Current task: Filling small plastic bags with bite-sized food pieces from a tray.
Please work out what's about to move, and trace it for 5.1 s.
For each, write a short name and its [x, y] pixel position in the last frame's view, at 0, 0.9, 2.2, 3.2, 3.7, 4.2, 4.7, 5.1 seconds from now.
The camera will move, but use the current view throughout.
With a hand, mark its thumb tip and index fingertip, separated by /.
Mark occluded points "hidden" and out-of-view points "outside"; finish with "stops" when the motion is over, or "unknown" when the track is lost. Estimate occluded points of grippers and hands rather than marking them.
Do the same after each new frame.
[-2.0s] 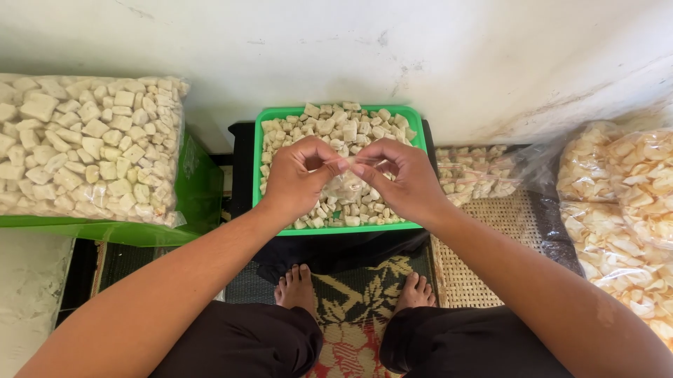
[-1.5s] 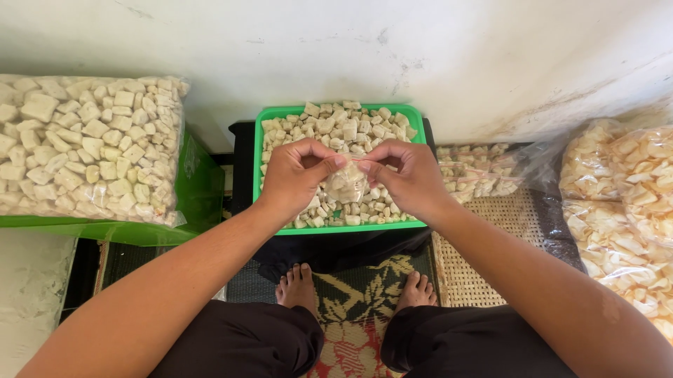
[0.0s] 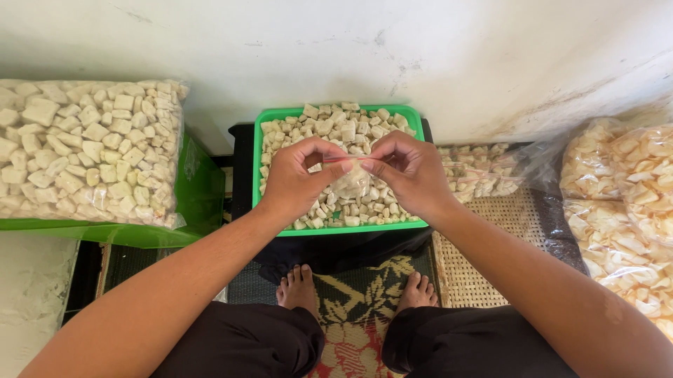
small clear zip bag of food pieces: [351, 176] [426, 164] [477, 214] hidden hidden hidden hidden hidden
left hand: [349, 167]/[342, 158] [380, 165]/[378, 165] [362, 197]/[357, 205] [216, 347]/[235, 343] [197, 350]/[200, 348] [194, 306]/[193, 294] [199, 304]/[199, 292] [195, 306]/[191, 297]
right hand: [364, 163]/[370, 161] [432, 156]/[438, 152] [480, 221]/[493, 210] [209, 367]/[194, 368] outside outside outside outside

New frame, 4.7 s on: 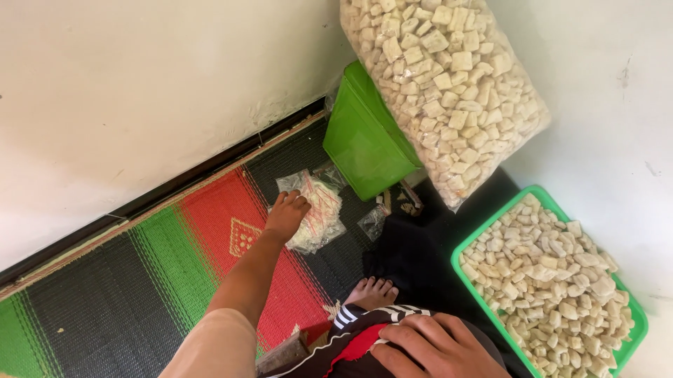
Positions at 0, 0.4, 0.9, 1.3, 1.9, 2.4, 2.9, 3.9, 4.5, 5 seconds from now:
small clear zip bag with red strip: [303, 202] [301, 201] [381, 222] [642, 352] [647, 362] [629, 348] [637, 331] [647, 335] [641, 331] [634, 329]
left hand: [297, 214]/[305, 207] [295, 213]/[301, 205] [373, 219]/[374, 206] [647, 337]/[659, 325] [653, 350]/[653, 339] [626, 330]/[632, 328] [642, 318]/[652, 320] [664, 327]/outside [653, 321]/outside [639, 319]/[661, 321]
right hand: [393, 361]/[376, 344] [396, 367]/[380, 346] [450, 325]/[463, 295] [646, 337]/[644, 332] [666, 361]/[659, 358] [648, 342]/[642, 343] [650, 330]/[658, 323] [646, 330]/[636, 326] [642, 330]/[633, 323] [635, 327]/[626, 322]

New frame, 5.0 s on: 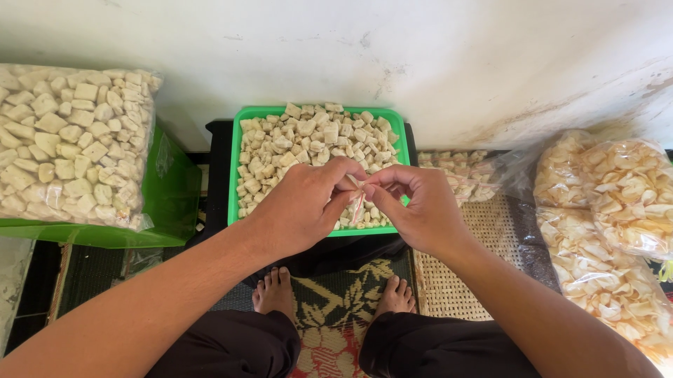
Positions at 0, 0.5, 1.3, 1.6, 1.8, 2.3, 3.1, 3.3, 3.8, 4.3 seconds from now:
small clear zip bag with red strip: [357, 200] [350, 200] [348, 208] [340, 210] [340, 201] [346, 215] [322, 168] [320, 187] [324, 196] [327, 212]
left hand: [348, 193]/[362, 178] [344, 193]/[355, 172] [347, 198]/[351, 191] [337, 194]/[345, 185] [352, 182]/[366, 171] [373, 248]/[358, 213] [349, 177]/[335, 159] [344, 181]/[350, 165] [350, 207]/[357, 188] [344, 195]/[351, 196]
right hand: [367, 191]/[364, 188] [369, 192]/[365, 193] [370, 203]/[355, 194] [349, 226]/[361, 225] [354, 217]/[357, 218] [355, 240]/[347, 236] [351, 189]/[341, 187] [347, 231]/[331, 223] [374, 152]/[384, 136] [336, 212]/[346, 211]

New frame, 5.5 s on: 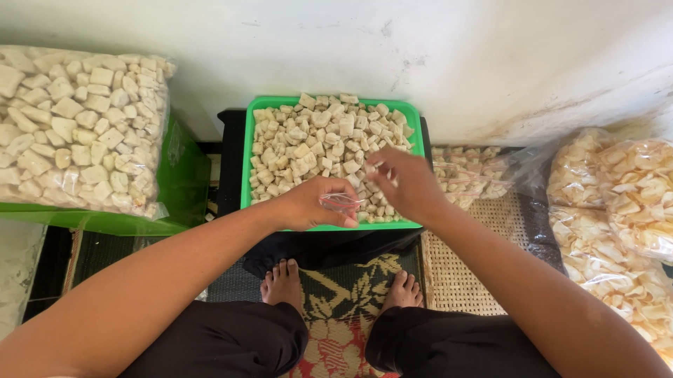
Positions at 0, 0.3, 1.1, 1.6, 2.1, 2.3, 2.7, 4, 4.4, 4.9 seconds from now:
small pale food piece: [370, 168] [349, 197] hidden hidden hidden hidden hidden hidden hidden hidden
left hand: [353, 226]/[354, 208] [359, 223]/[358, 205] [350, 220]/[349, 201] [353, 204]/[361, 204] [336, 157]/[363, 193] [345, 175]/[354, 187] [355, 234]/[363, 189] [354, 219]/[355, 193] [351, 220]/[354, 196] [358, 224]/[351, 209]
right hand: [369, 174]/[366, 163] [361, 192]/[346, 191] [340, 211]/[338, 204] [353, 200]/[358, 208] [349, 198]/[348, 202] [357, 195]/[358, 196] [353, 202]/[352, 212] [376, 201]/[375, 194] [372, 199]/[370, 200] [350, 203]/[344, 199]

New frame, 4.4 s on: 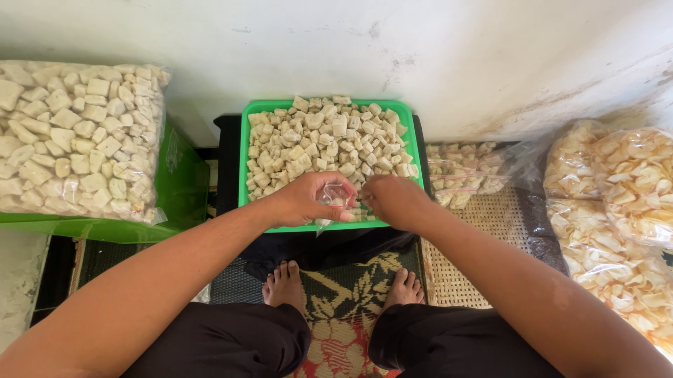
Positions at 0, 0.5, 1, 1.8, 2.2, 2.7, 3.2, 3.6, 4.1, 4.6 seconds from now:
small clear zip bag with red strip: [331, 202] [334, 214] [338, 217] [339, 209] [331, 193] [333, 196] [331, 199] [330, 198] [333, 200] [336, 212]
left hand: [351, 219]/[353, 195] [357, 222]/[350, 208] [353, 230]/[345, 199] [354, 224]/[353, 206] [346, 198]/[339, 196] [347, 218]/[346, 199] [336, 168]/[344, 184] [325, 157]/[337, 181] [331, 164]/[338, 182] [341, 177]/[346, 206]
right hand: [371, 199]/[370, 199] [348, 202]/[343, 199] [344, 208]/[349, 223] [355, 197]/[342, 191] [368, 186]/[361, 181] [361, 213]/[362, 206] [358, 213]/[355, 200] [366, 204]/[358, 196] [358, 175]/[351, 164] [349, 190]/[348, 193]

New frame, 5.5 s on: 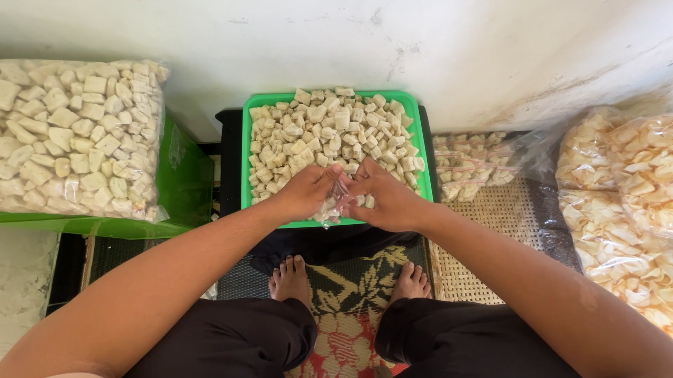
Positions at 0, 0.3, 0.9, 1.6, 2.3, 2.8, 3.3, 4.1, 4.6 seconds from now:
small clear zip bag with red strip: [334, 204] [337, 202] [337, 205] [338, 202] [329, 194] [330, 193] [327, 192] [331, 201] [326, 214]
left hand: [345, 162]/[334, 202] [351, 160]/[353, 201] [348, 166]/[340, 203] [348, 157]/[352, 209] [323, 146]/[348, 187] [320, 145]/[347, 184] [316, 142]/[343, 181] [344, 152]/[354, 195] [345, 156]/[348, 207]
right hand: [346, 213]/[347, 210] [351, 196]/[352, 199] [346, 208]/[349, 199] [344, 200]/[343, 191] [359, 204]/[357, 202] [356, 211]/[349, 205] [348, 211]/[351, 210] [342, 189]/[342, 185] [335, 196]/[332, 195]

